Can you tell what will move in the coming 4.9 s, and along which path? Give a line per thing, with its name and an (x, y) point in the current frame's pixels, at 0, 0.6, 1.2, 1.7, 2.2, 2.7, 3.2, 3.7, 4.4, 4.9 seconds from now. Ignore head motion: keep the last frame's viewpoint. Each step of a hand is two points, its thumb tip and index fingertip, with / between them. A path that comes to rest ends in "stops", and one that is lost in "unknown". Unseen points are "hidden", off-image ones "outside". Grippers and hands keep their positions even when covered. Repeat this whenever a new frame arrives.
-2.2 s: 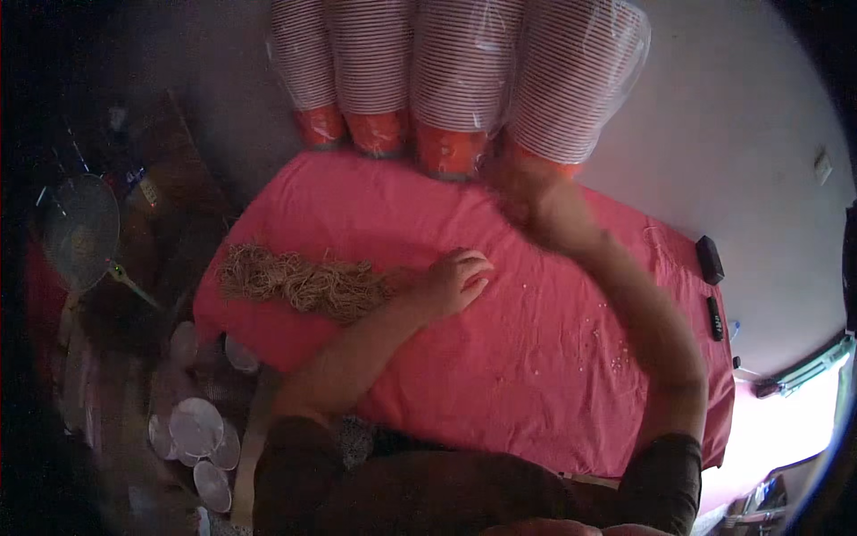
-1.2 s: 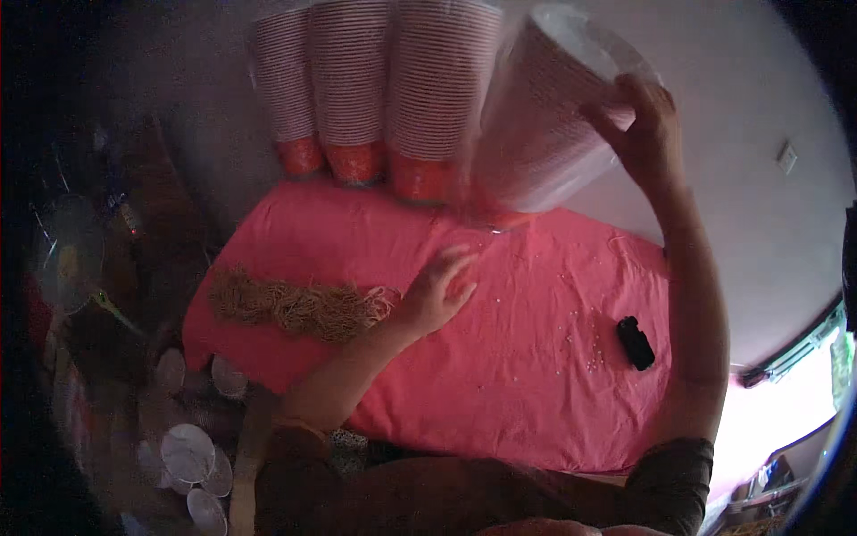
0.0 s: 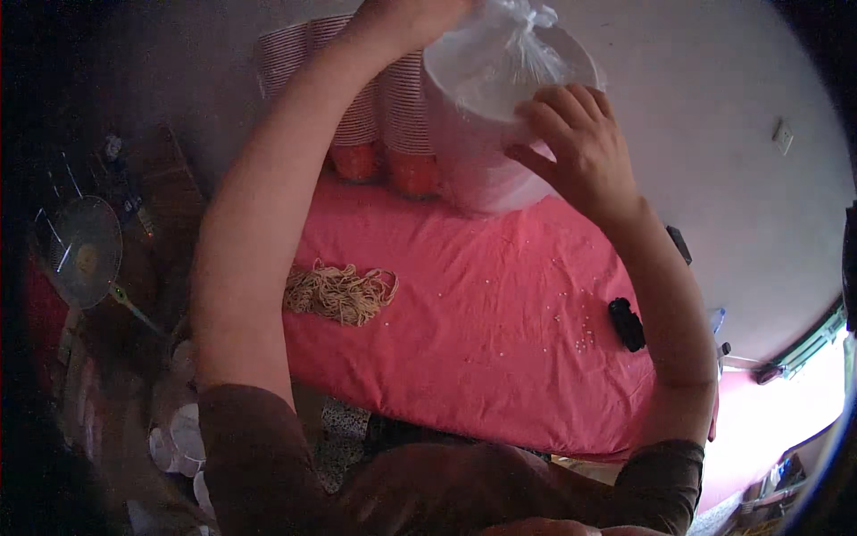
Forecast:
stack of orange paper buckets: (506, 123) (485, 108) (483, 106) (494, 106) (507, 133) (510, 137) (511, 151) (512, 139) (510, 138) (522, 140)
clear plastic sleeve: (509, 100) (488, 105) (485, 103) (497, 104) (511, 131) (521, 133) (525, 141) (530, 132) (510, 143) (527, 147)
left hand: outside outside outside outside outside outside outside outside (480, 269)/(428, 205) (467, 280)/(434, 235)
right hand: (520, 146)/(528, 113) (505, 78)/(510, 46) (490, 24)/outside outside outside outside outside (704, 43)/(656, 24) (505, 266)/(515, 220) (512, 291)/(517, 246)

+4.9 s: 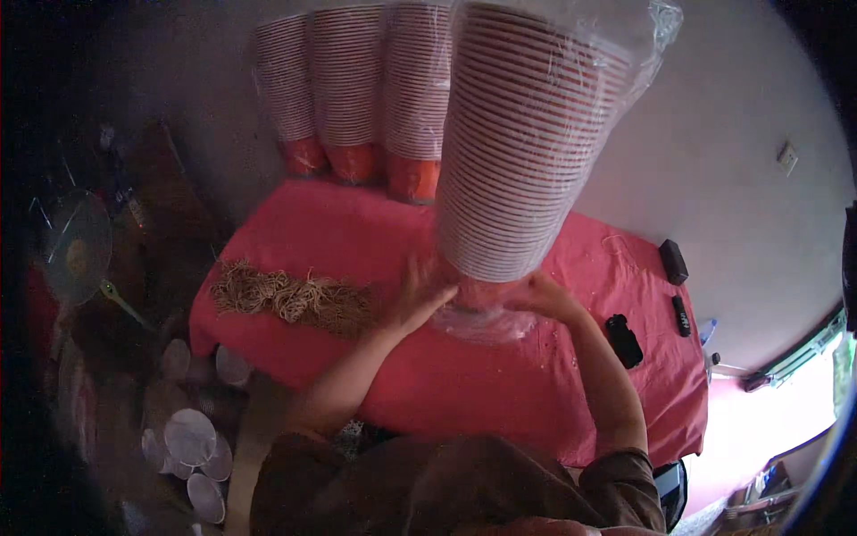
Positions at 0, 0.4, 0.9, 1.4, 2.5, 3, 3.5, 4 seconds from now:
stack of orange paper buckets: (522, 150) (517, 142) (515, 146) (510, 144) (508, 140) stops
clear plastic sleeve: (528, 158) (517, 151) (515, 153) (507, 187) (495, 231) (494, 240) (494, 253) (485, 284)
left hand: (460, 295)/(426, 246) (465, 259)/(406, 192) (485, 267)/(428, 189) (478, 291)/(425, 220) (466, 288)/(427, 231) (471, 282)/(433, 222) unknown
right hand: (506, 305)/(512, 257) (575, 215)/(597, 176) (524, 231)/(566, 186) (520, 258)/(545, 220) (510, 258)/(518, 231) (509, 262)/(532, 227) (520, 256)/(545, 214) (537, 234)/(570, 188)

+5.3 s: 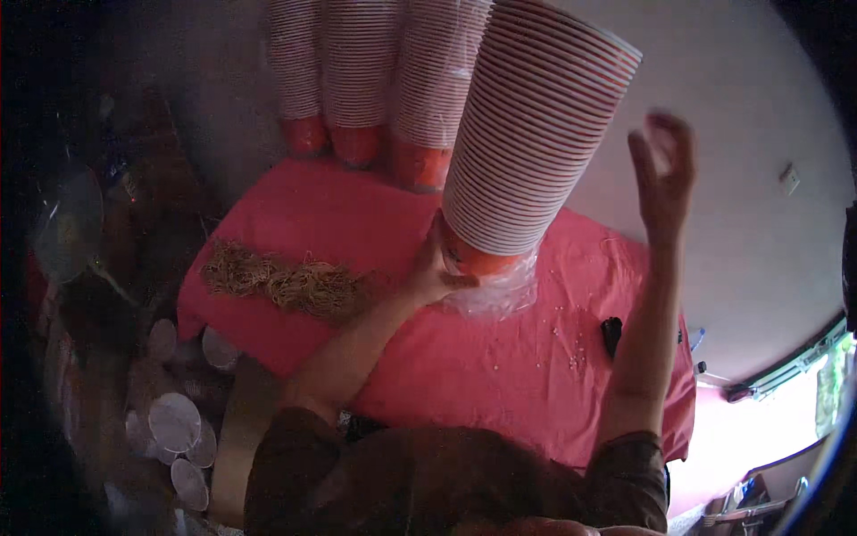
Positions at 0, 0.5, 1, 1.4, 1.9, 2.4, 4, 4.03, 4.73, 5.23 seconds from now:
stack of orange paper buckets: (529, 134) (562, 149) (616, 231) (491, 185) (377, 204) (376, 195) (385, 205) stops
clear plastic sleeve: (493, 285) (487, 288) (489, 282) (339, 207) (287, 149) (274, 159) stops
left hand: (475, 290)/(441, 211) (484, 276)/(452, 198) (484, 254)/(472, 209) (336, 177)/(331, 156) (276, 140)/(271, 138) (379, 189)/(382, 163) (454, 287)/(466, 250) stops
right hand: (632, 133)/(650, 115) (649, 118)/(655, 103) (715, 304)/(743, 272) (576, 298)/(578, 261) (430, 291)/(415, 271) (414, 288)/(412, 274) (506, 365)/(514, 350) (505, 364)/(515, 351) (507, 359)/(518, 349) (538, 351)/(538, 330)

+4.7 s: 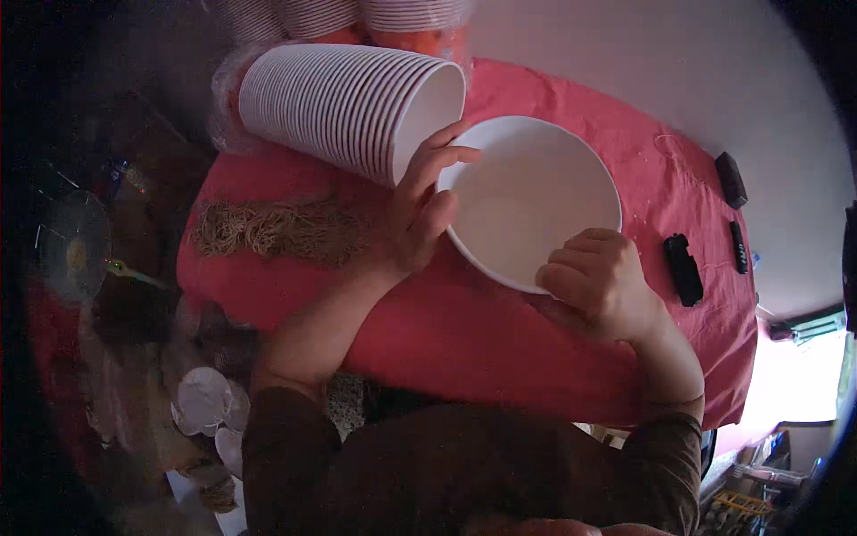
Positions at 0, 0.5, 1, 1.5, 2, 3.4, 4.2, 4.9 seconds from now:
orange printed paper bucket: (529, 204) (525, 203) (523, 203) (527, 206) (539, 191) (515, 177) (538, 191) (543, 181)
left hand: (458, 197)/(474, 154) (456, 197)/(471, 153) (442, 191)/(467, 153) (446, 195)/(469, 155) (462, 199)/(444, 118) (408, 154)/(455, 155) (505, 222)/(465, 131) (498, 229)/(474, 154)
right hand: (542, 300)/(556, 286) (586, 294)/(584, 262) (598, 277)/(589, 260) (571, 290)/(569, 281) (606, 208)/(602, 194) (606, 253)/(595, 245) (631, 213)/(608, 148) (607, 217)/(595, 165)

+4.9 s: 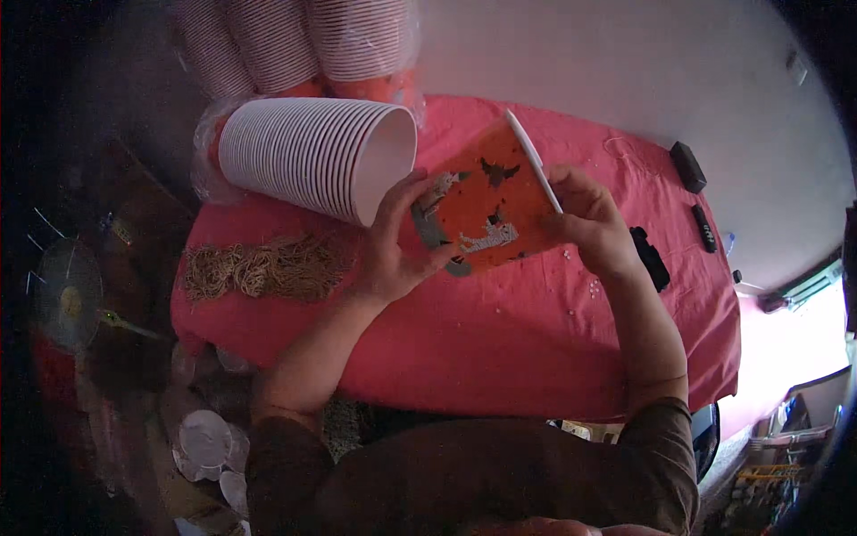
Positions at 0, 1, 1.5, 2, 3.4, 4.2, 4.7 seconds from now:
stack of orange paper buckets: (313, 154) (313, 154) (313, 154) (313, 154) (287, 145) (283, 151) (283, 151)
clear plastic sleeve: (206, 154) (206, 154) (206, 154) (206, 154) (187, 164) (170, 178) (170, 178)
left hand: (455, 247)/(426, 183) (461, 245)/(439, 188) (480, 265)/(494, 235) (455, 253)/(459, 227) (372, 169)/(342, 129) (471, 257)/(496, 234) (443, 243)/(449, 220)
right hand: (549, 220)/(532, 176) (540, 233)/(527, 201) (521, 261)/(505, 239) (533, 242)/(517, 218) (526, 257)/(505, 233) (520, 251)/(500, 226) (523, 244)/(507, 222)

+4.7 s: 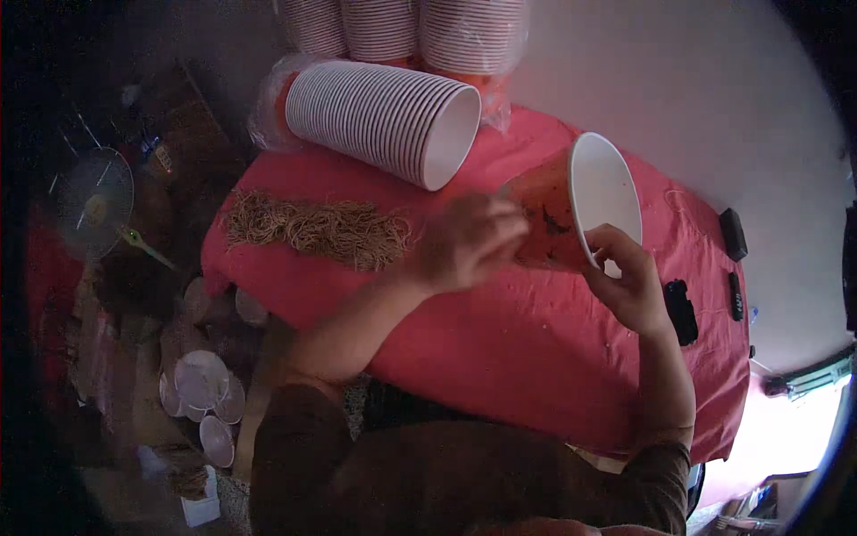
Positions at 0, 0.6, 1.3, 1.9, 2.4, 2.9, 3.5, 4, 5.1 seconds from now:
orange printed paper bucket: (570, 208) (569, 206) (567, 206) (590, 207) stops
piece of brown twine: hidden (410, 232) (438, 263) (508, 233) (523, 279) (537, 227) (564, 286) (553, 275) (541, 277)
left hand: (514, 249)/(527, 229) (417, 220)/(418, 216) (528, 301)/(527, 290) (510, 238)/(509, 241) (538, 281)/(538, 265) (450, 209)/(457, 209) (319, 132)/(308, 130) (562, 201)/(567, 188) (537, 215)/(546, 207)
right hand: (586, 268)/(578, 244) (586, 268)/(578, 243) (607, 258)/(598, 230) (590, 260)/(589, 225) (551, 296)/(548, 285) (709, 236)/(702, 236) (631, 285)/(638, 282) (568, 238)/(573, 216) (624, 228)/(623, 222)

